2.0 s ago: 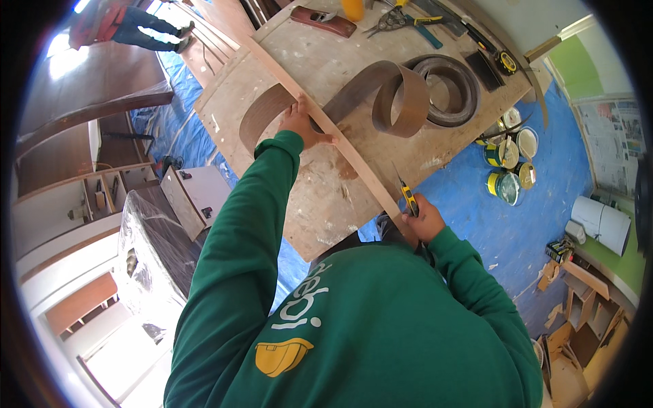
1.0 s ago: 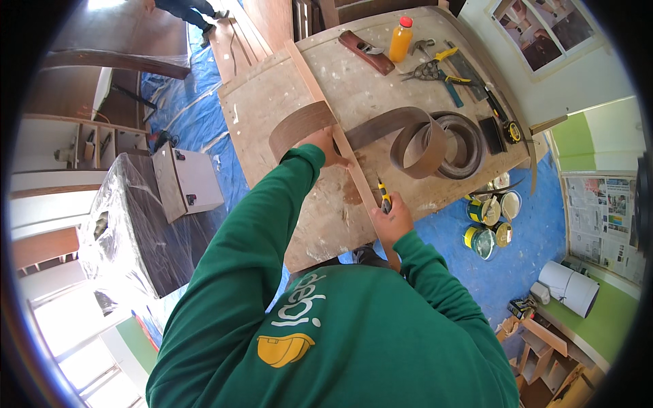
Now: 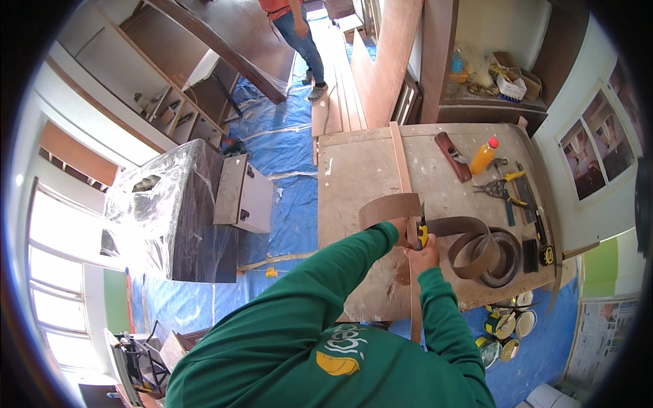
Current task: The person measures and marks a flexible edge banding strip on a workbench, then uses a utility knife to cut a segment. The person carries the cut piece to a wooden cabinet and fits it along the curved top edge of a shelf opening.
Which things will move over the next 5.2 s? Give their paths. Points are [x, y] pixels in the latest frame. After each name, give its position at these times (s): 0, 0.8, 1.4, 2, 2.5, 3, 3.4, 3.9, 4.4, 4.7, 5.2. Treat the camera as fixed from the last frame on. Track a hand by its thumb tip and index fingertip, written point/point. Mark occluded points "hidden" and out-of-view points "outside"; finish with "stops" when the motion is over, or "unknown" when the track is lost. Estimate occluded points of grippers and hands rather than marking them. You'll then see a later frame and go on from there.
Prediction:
yellow utility knife: [421, 231] [425, 237] [432, 250] [424, 252] [419, 245] [417, 240] [422, 245] [429, 291] [427, 294] [417, 293] [413, 293]
long light wooden strip: [411, 224] [412, 231] [411, 230] [409, 235] [408, 231] [408, 229] [409, 234] [410, 247] [409, 245] stops
short brown edge banding piece: [384, 207] [387, 211] [380, 202] [376, 198] [375, 196] [376, 196] [375, 196] [363, 191] stops
left hand: [410, 252]/[403, 222] [413, 257]/[405, 231] [410, 255]/[406, 204] [408, 255]/[402, 203] stops
right hand: [406, 249]/[423, 242] [414, 255]/[425, 247] [422, 265]/[429, 255] [419, 261]/[422, 260] [419, 249]/[420, 251] [416, 246]/[417, 250] [421, 253]/[423, 251] [426, 297]/[428, 291] [415, 303]/[428, 297] [405, 308]/[423, 298] [406, 308]/[421, 294]

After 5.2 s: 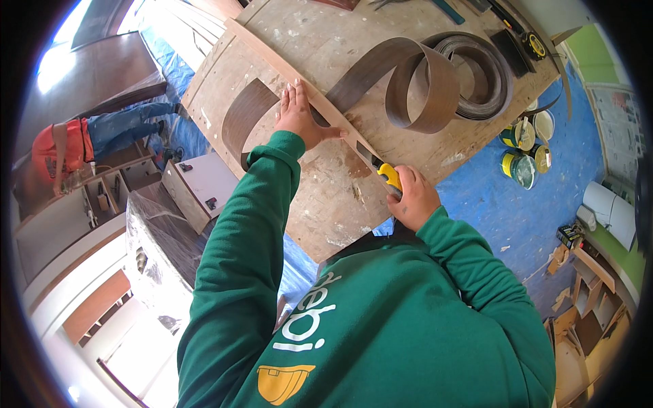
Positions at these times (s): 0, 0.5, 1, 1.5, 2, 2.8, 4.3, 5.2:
left hand: [342, 136]/[295, 82] [341, 136]/[295, 82] [323, 128]/[296, 81] unknown

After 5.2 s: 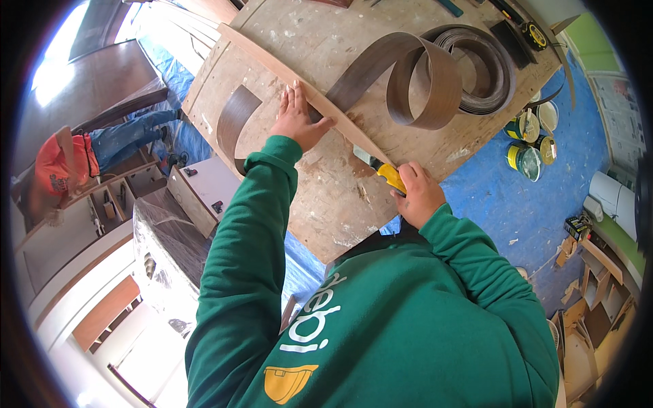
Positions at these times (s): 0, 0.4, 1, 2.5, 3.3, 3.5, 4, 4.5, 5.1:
yellow utility knife: [388, 172] [393, 171] [357, 118] [359, 128] [354, 116] [351, 117] [348, 116] [377, 137] [344, 113]
short brown edge banding piece: [231, 119] [245, 115] [260, 113] [264, 112] [253, 110] stops
left hand: [334, 121]/[293, 83] [345, 129]/[294, 83] [350, 129]/[300, 84] [352, 130]/[304, 86] [346, 129]/[298, 83] unknown
right hand: [396, 193]/[402, 176] [396, 189]/[404, 167] [364, 130]/[370, 122] [371, 142]/[375, 131] [363, 126]/[366, 119] [358, 126]/[360, 115] [357, 127]/[363, 125] [386, 144]/[389, 140] [352, 120]/[358, 119]

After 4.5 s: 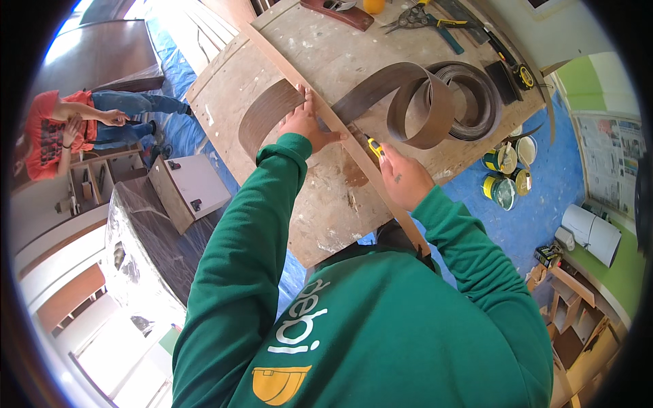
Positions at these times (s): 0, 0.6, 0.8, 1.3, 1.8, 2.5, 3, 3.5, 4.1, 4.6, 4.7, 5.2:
yellow utility knife: [375, 149] [348, 125] [348, 125] [366, 148] [353, 126] [357, 137] [405, 138] [404, 111] stops
long light wooden strip: [337, 126] [334, 122] [333, 122] [336, 125] [333, 123] [335, 123] [334, 124] [340, 130] [321, 80] [474, 24] [473, 27] [465, 31]
short brown edge banding piece: [261, 110] [260, 108] [258, 109] [263, 109] [261, 110] [264, 111] [262, 111] [273, 113] [237, 184] [261, 216] [268, 212] [262, 199]
left hand: [343, 140]/[305, 90] [344, 141]/[304, 92] [342, 139]/[304, 87] [343, 140]/[305, 91] [340, 140]/[303, 89] [345, 141]/[306, 94] [341, 139]/[305, 92] [345, 143]/[313, 97] [271, 173]/[277, 152] [284, 226]/[293, 209] [287, 238]/[297, 220] [308, 258]/[319, 240]
right hand: [380, 157]/[383, 154] [352, 133]/[356, 133] [352, 134]/[358, 135] [372, 160]/[377, 157] [358, 136]/[362, 136] [362, 149]/[366, 146] [403, 150]/[410, 135] [370, 172]/[377, 145] [404, 174]/[408, 153] [492, 86]/[501, 79] [489, 80]/[496, 75] [470, 68]/[480, 69]

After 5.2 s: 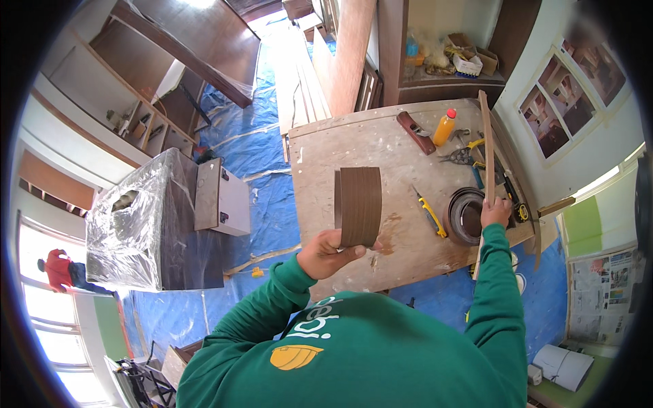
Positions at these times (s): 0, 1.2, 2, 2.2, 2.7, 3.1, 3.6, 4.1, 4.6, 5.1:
short brown edge banding piece: [359, 207] [432, 231] [366, 251] [341, 249] [220, 269] [191, 283] [180, 281] [187, 225] [173, 204] [155, 208]
left hand: [364, 254]/[377, 243] [376, 271]/[377, 270] [337, 299]/[346, 293] [321, 301]/[330, 291] [241, 317]/[250, 310] [217, 326]/[225, 318] [206, 321]/[215, 315] [201, 272]/[210, 270] [179, 258]/[180, 261] [162, 275]/[159, 276]
right hand: [484, 199]/[491, 202] [519, 175]/[496, 163] [403, 241]/[380, 236] [372, 244]/[343, 236] [210, 287]/[194, 284] [178, 291]/[168, 286] [167, 278]/[158, 278] [181, 213]/[172, 212] [169, 160]/[163, 160] [158, 151]/[160, 143]

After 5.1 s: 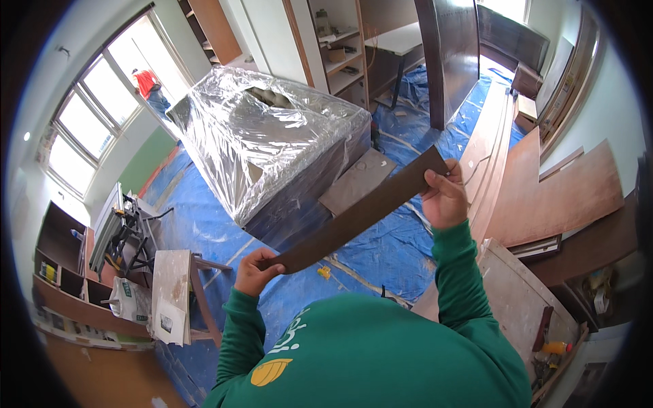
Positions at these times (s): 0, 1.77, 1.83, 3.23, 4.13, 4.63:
short brown edge banding piece: [359, 216] [351, 269] [351, 266] [392, 256] [338, 258] [339, 264]
left hand: [283, 267]/[276, 261] [324, 260]/[320, 235] [324, 269]/[326, 246] [337, 291]/[341, 278] [321, 235]/[316, 233] [328, 257]/[349, 257]
right hand: [432, 173]/[439, 164] [365, 218]/[365, 205] [380, 205]/[377, 199] [429, 187]/[407, 195] [337, 265]/[347, 270] [366, 283]/[370, 275]

